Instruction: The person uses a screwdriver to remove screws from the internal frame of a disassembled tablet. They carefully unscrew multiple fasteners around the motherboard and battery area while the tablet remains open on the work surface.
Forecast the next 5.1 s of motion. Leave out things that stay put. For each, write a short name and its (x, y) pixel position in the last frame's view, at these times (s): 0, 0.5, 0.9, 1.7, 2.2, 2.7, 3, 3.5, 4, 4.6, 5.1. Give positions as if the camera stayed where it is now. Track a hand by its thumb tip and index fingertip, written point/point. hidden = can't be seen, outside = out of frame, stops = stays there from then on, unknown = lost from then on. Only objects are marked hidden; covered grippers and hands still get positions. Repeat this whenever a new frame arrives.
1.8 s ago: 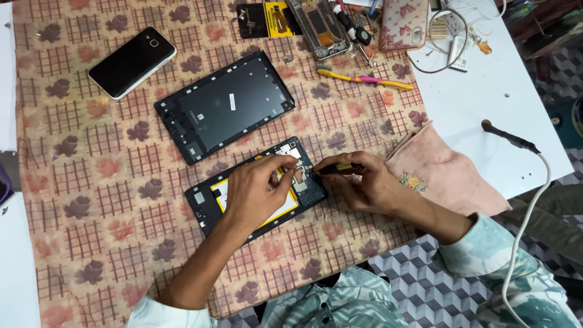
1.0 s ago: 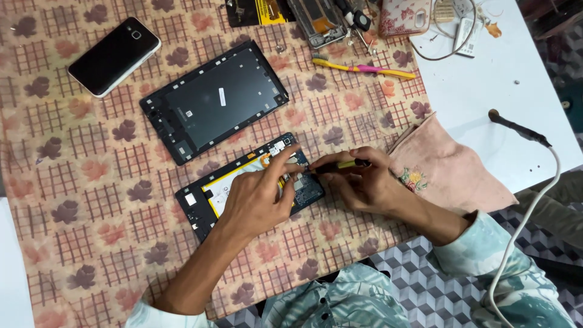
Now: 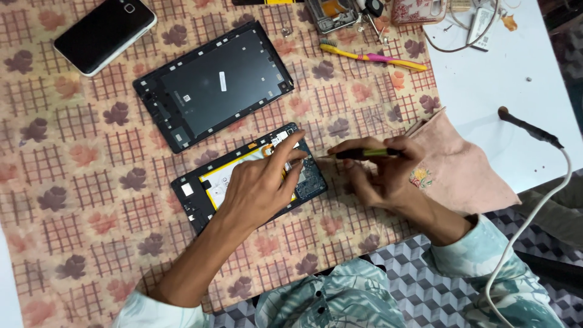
black and green precision screwdriver: (364, 154) (371, 150) (365, 162) (348, 175) (352, 173) (351, 175) (351, 174) (358, 165) (354, 165) (357, 157) (353, 157)
left hand: (296, 165)/(298, 131) (287, 168)/(307, 132) (295, 167)/(290, 144) (290, 153)/(281, 133) (291, 155)/(282, 136) (290, 157)/(283, 136) (294, 159)/(286, 137) (295, 163)/(289, 137) (297, 171)/(297, 140) stops
right hand: (358, 159)/(380, 144) (361, 158)/(388, 141) (359, 168)/(383, 152) (340, 183)/(360, 171) (345, 180)/(367, 168) (341, 184)/(364, 171) (342, 178)/(365, 171) (347, 171)/(369, 168) (346, 171)/(366, 164) (345, 164)/(368, 150) (341, 164)/(364, 150)

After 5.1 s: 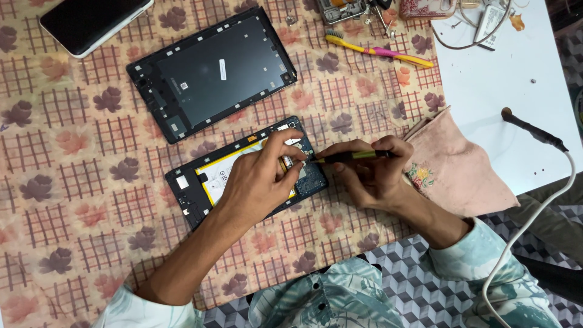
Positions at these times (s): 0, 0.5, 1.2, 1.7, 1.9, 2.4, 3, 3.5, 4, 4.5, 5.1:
black and green precision screwdriver: (353, 156) (356, 158) (355, 160) (354, 163) (353, 165) (348, 161) (316, 152) (319, 159) (313, 160) (312, 159) (325, 148)
left hand: (296, 168)/(294, 133) (296, 166)/(293, 131) (297, 166)/(297, 133) (296, 166)/(297, 134) (294, 164)/(293, 130) (292, 163)/(289, 125) (292, 163)/(283, 123) (284, 158)/(269, 122) (206, 109)/(207, 93) (233, 114)/(234, 110) (209, 100)/(232, 86)
right hand: (341, 162)/(366, 149) (346, 162)/(373, 154) (346, 163)/(367, 162) (343, 167)/(370, 167) (341, 167)/(370, 167) (339, 164)/(363, 150) (318, 168)/(325, 139) (326, 170)/(337, 155) (316, 181)/(327, 159) (308, 176)/(336, 155) (323, 167)/(348, 143)

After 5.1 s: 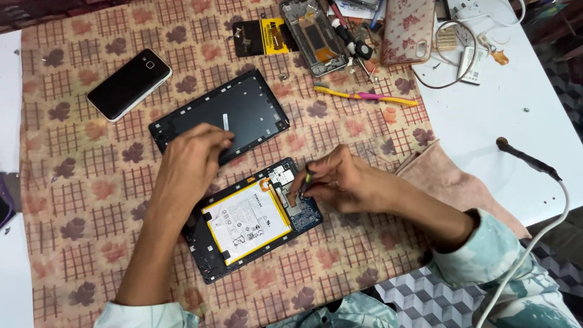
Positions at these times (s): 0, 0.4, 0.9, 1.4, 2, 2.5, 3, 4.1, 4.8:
black and green precision screwdriver: (307, 179) (301, 182) (303, 181) (304, 185) (324, 201) (314, 200) (318, 172) (327, 169) (318, 160)
left hand: (212, 148)/(231, 136) (233, 159)/(227, 150) (256, 173)/(249, 181) (257, 175)/(243, 164) (261, 174)/(241, 184) (264, 177)/(240, 184) (268, 181)/(245, 191) (271, 189)/(253, 166) (267, 187)/(250, 161)
right hand: (308, 197)/(326, 173) (298, 198)/(324, 173) (301, 201)/(302, 189) (308, 204)/(310, 191) (320, 207)/(335, 193) (307, 213)/(330, 201) (306, 180)/(333, 159) (313, 176)/(332, 158) (306, 167)/(330, 151)

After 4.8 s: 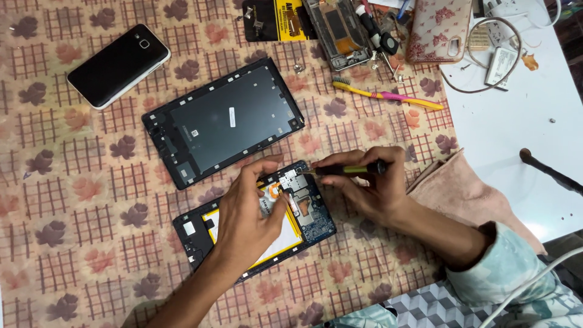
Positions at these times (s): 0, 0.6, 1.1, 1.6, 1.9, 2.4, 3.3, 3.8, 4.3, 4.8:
black and green precision screwdriver: (346, 169) (340, 168) (339, 168) (300, 168) (310, 156) (296, 169) (355, 127) (346, 129) (351, 124) (352, 123)
left hand: (286, 194)/(271, 165) (282, 187)/(264, 159) (283, 186)/(265, 160) (287, 184)/(267, 158) (286, 184)/(267, 160) (286, 187)/(269, 160) (279, 185)/(259, 161) (281, 187)/(259, 161) (281, 188)/(260, 162) (287, 188)/(267, 165)
right hand: (331, 176)/(362, 162) (328, 175)/(352, 157) (326, 176)/(351, 159) (302, 181)/(310, 154) (303, 171)/(327, 134) (299, 185)/(303, 169) (347, 140)/(371, 104) (342, 144)/(358, 109) (342, 137)/(366, 101) (352, 135)/(366, 102)

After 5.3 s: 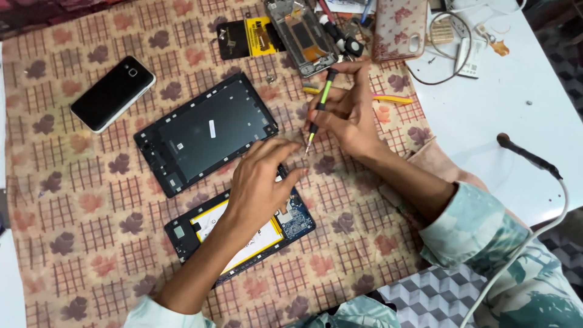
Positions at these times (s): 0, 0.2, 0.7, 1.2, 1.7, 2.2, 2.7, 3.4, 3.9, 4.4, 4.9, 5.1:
black and green precision screwdriver: (321, 106) (313, 110) (304, 114) (295, 119) (296, 122) (295, 122) (310, 122) (287, 156) (293, 166) (297, 163) (287, 162) (293, 144)
left hand: (304, 173)/(298, 145) (304, 175)/(293, 146) (260, 192)/(251, 167) (259, 191)/(250, 166) (259, 192)/(250, 168) (262, 194)/(251, 168) (276, 202)/(260, 168) (277, 214)/(250, 175) (253, 187)/(252, 175) (259, 196)/(260, 179) (259, 188)/(267, 183) (261, 189)/(268, 183)
right hand: (314, 112)/(336, 71) (305, 116)/(327, 74) (297, 124)/(317, 88) (293, 126)/(308, 91) (294, 126)/(311, 91) (291, 126)/(308, 92) (302, 117)/(311, 83) (289, 167)/(281, 150) (278, 178)/(285, 146) (278, 176)/(280, 141) (294, 179)/(274, 114) (288, 155)/(305, 95)

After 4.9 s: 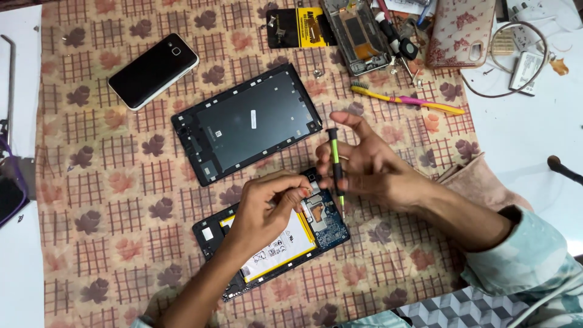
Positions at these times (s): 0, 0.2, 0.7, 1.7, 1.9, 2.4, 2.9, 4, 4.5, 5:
black and green precision screwdriver: (337, 168) (349, 150) (355, 162) (352, 180) (360, 175) (355, 173) (354, 174) (351, 172) (336, 162) (331, 160)
left hand: (303, 190)/(310, 185) (303, 191)/(311, 186) (308, 195)/(310, 190) (306, 191)/(312, 186) (308, 196)/(311, 193) (305, 192)/(310, 191) (305, 191)/(310, 189) (301, 186)/(307, 181) (275, 165)/(285, 154) (282, 173)/(285, 151)
right hand: (343, 186)/(330, 118) (342, 161)/(371, 103) (339, 180)/(382, 148) (330, 189)/(373, 170) (339, 184)/(386, 164) (334, 184)/(378, 161) (334, 186)/(377, 162) (328, 185)/(376, 159) (319, 175)/(359, 149) (316, 170)/(354, 146)

